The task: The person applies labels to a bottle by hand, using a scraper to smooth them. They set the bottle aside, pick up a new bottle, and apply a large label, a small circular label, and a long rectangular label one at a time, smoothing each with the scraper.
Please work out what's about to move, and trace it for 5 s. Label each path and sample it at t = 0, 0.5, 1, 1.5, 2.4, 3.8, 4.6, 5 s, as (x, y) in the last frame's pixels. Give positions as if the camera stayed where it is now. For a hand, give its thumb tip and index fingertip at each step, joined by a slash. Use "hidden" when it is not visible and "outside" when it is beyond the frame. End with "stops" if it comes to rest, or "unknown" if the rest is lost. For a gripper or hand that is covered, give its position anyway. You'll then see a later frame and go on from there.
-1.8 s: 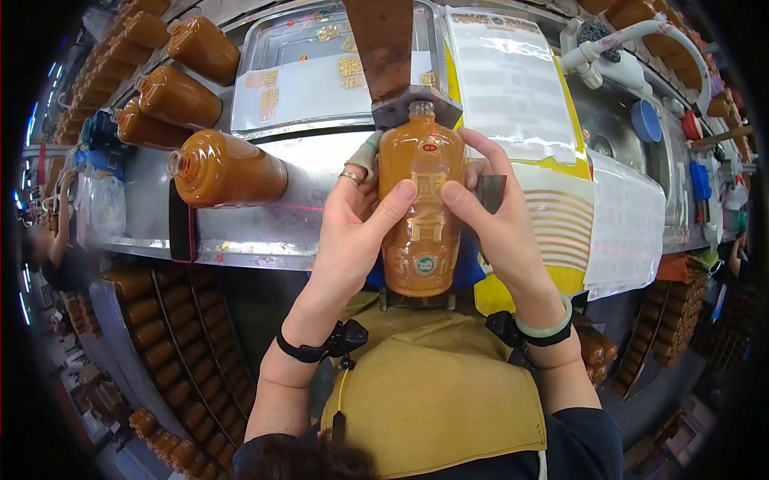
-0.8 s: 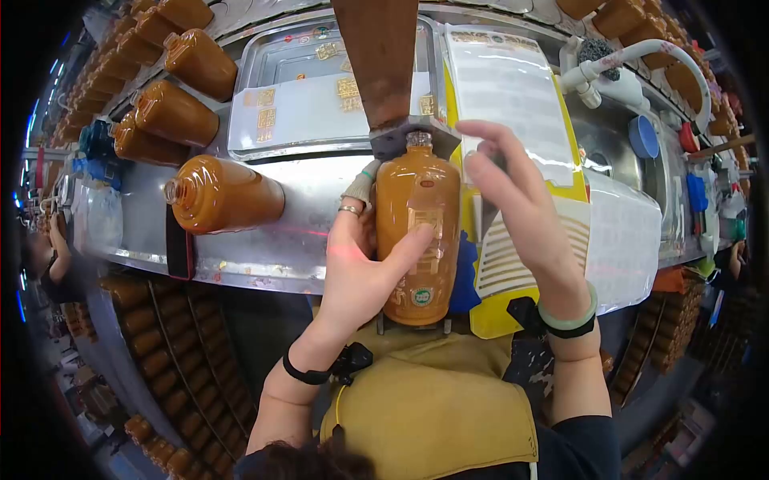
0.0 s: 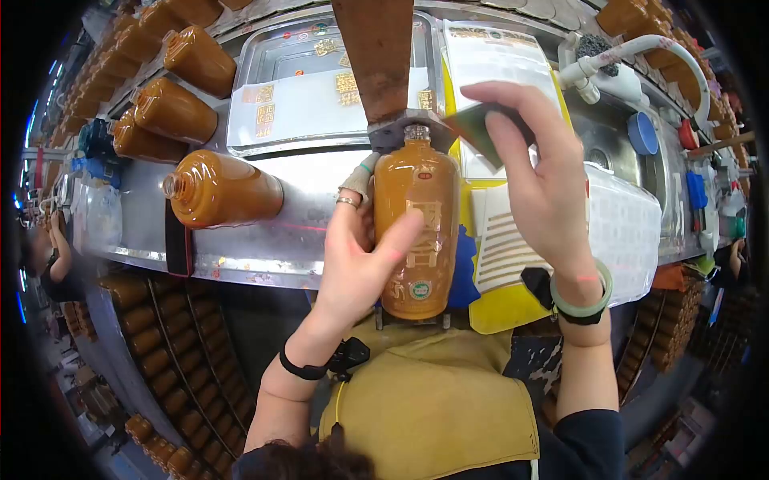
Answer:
dark flat scraper: (487, 128) (484, 232) (418, 239) (462, 248) (508, 204) (417, 338) (512, 109) (476, 172)
left hand: (419, 214)/(389, 156) (420, 246)/(375, 171) (361, 217)/(382, 179) (405, 242)/(385, 184) (425, 283)/(420, 203) (303, 294)/(351, 187) (430, 280)/(430, 184) (324, 251)/(367, 156)
right hand: (484, 136)/(468, 106) (431, 250)/(454, 172) (465, 243)/(455, 222) (466, 271)/(469, 243) (506, 205)/(524, 180) (445, 308)/(433, 319) (508, 115)/(517, 82) (402, 306)/(382, 301)

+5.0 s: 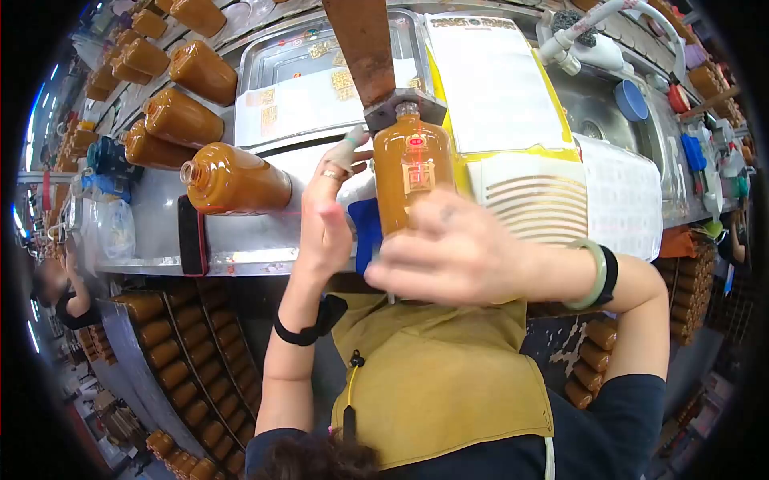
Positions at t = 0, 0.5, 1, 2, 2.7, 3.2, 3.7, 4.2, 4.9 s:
amber ceramic bottle: (415, 186) (415, 196) (411, 195) (412, 200) (414, 198) (413, 202) (412, 201) (413, 214) (417, 201)
dark flat scraper: (458, 126) (428, 195) (467, 170) (519, 203) (439, 287) (441, 289) (441, 290) (498, 263) (470, 155)
square gold decal label: hidden hidden hidden (337, 83) (337, 83) (353, 133) (371, 150) (396, 175) (413, 177)
left hand: (331, 205)/(364, 134) (438, 292)/(376, 198) (420, 253)/(377, 194) (355, 130)/(342, 100) (337, 134)/(346, 121) (331, 129)/(323, 97) (334, 136)/(341, 122) (407, 215)/(409, 194) (429, 218)/(402, 179)
right hand: (408, 263)/(389, 258) (426, 232)/(421, 216) (475, 167)/(483, 163) (465, 212)/(486, 178) (431, 283)/(407, 246) (445, 271)/(408, 245) (441, 273)/(408, 246) (444, 261)/(455, 232) (416, 169)/(432, 125)

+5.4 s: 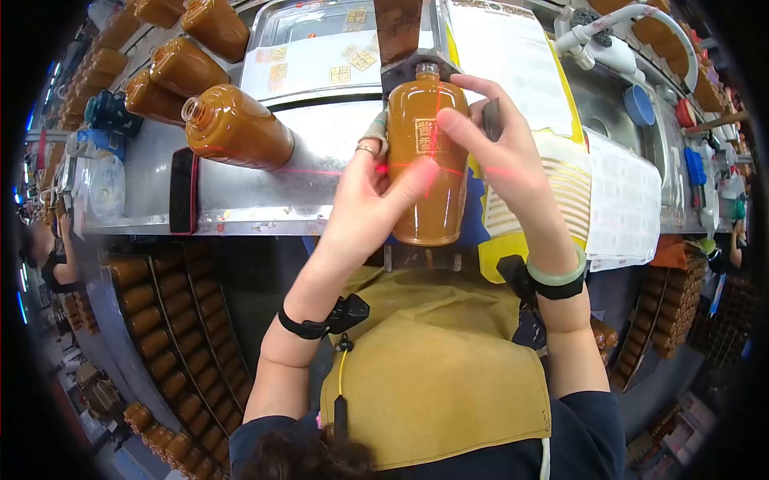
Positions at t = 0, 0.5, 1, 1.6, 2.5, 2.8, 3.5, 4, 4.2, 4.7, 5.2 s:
dark flat scraper: (491, 120) (492, 126) (491, 125) (492, 137) (491, 129) (493, 129) (493, 156) (494, 154) (494, 154) (491, 145) (492, 144)
left hand: (428, 161)/(409, 128) (438, 176)/(402, 122) (432, 172)/(406, 130) (426, 153)/(410, 115) (428, 137)/(401, 98) (425, 133)/(402, 97) (427, 151)/(409, 114) (420, 140)/(410, 115) (424, 148)/(410, 118) (437, 162)/(412, 116) (416, 143)/(408, 115)
right hand: (441, 120)/(452, 90) (434, 130)/(457, 89) (433, 132)/(456, 90) (442, 137)/(461, 95) (436, 131)/(457, 93) (439, 128)/(456, 94) (442, 167)/(464, 105) (443, 164)/(465, 107) (443, 160)/(464, 107) (441, 145)/(462, 105) (439, 145)/(463, 104)

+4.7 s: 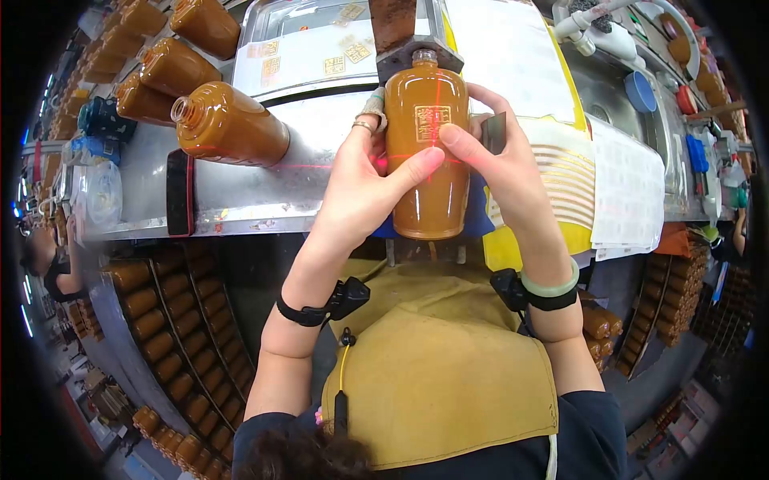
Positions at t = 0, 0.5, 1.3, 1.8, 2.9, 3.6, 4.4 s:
dark flat scraper: (494, 133) (495, 132) (457, 216) (455, 216) (509, 111) (413, 255) (422, 82)
left hand: (439, 152)/(411, 105) (415, 133)/(406, 104) (403, 134)/(404, 111) (406, 134)/(405, 108) (442, 166)/(400, 94) (428, 128)/(385, 70) (294, 114)/(344, 103)
right hand: (442, 134)/(462, 93) (439, 134)/(463, 91) (459, 205)/(457, 176) (457, 204)/(454, 177) (522, 102)/(517, 67) (462, 259)/(436, 257) (443, 85)/(423, 66)

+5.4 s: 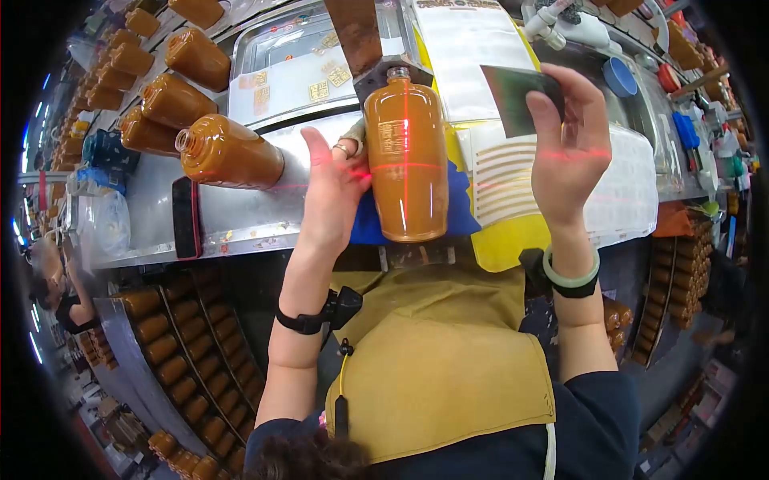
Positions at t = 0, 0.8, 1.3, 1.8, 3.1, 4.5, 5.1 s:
amber ceramic bottle: (407, 158) (405, 159) (404, 157) (399, 155) (581, 283) (596, 321) (649, 353)
dark flat scraper: (519, 100) (514, 140) (469, 190) (468, 189) (587, 208) hidden (587, 226)
square gold decal label: (392, 136) (411, 135) (405, 136) (407, 134) hidden hidden hidden
amber ceramic bottle: (231, 154) (231, 154) (231, 154) (231, 154) (231, 154) (232, 154) (269, 169)
left hand: (305, 126)/(380, 145) (307, 140)/(376, 140) (400, 161)/(386, 136) (385, 148)/(377, 121) (484, 270)/(467, 178) (345, 128)/(284, 92) (245, 179)/(281, 138)
right hand: (526, 93)/(542, 71) (532, 131)/(532, 106) (419, 216)/(455, 143) (421, 212)/(446, 140) (577, 218)/(585, 199) (602, 325)/(601, 326) (570, 212)/(576, 191)

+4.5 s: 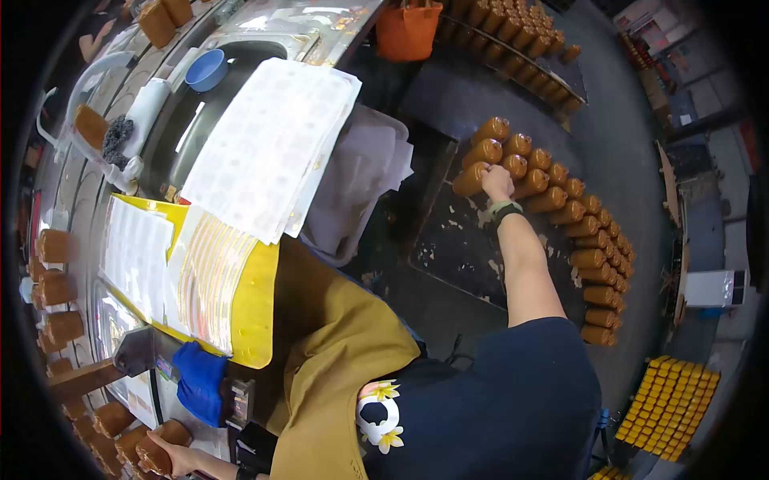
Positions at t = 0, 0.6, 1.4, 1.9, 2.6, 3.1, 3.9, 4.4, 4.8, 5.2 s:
amber ceramic bottle: (473, 179) (391, 283) hidden hidden hidden hidden hidden hidden hidden hidden
dark flat scraper: hidden (184, 327) hidden hidden (185, 384) (201, 396) (202, 390) stops
amber ceramic bottle: (165, 445) (185, 429) (171, 375) (171, 376) (166, 386) (166, 388) (164, 393) (162, 396) (160, 399) (158, 406)
thin gold strip label: hidden hidden hidden hidden (186, 399) (200, 417) (202, 415) (201, 415) (203, 415) (196, 416)
left hand: (137, 421)/(124, 425) (163, 460)/(154, 427) (142, 389)/(139, 383) (204, 404)/(159, 408) (201, 408)/(158, 415) (208, 419)/(168, 411) (196, 422)/(172, 410) (198, 421)/(171, 411) (208, 425)/(181, 430) (197, 422)/(188, 441)
right hand: (484, 170)/(488, 169) (169, 344)/(158, 328) (150, 382)/(146, 356) (170, 293)/(163, 278) (188, 397)/(187, 394) (200, 410)/(200, 403) (201, 406)/(202, 397) stops

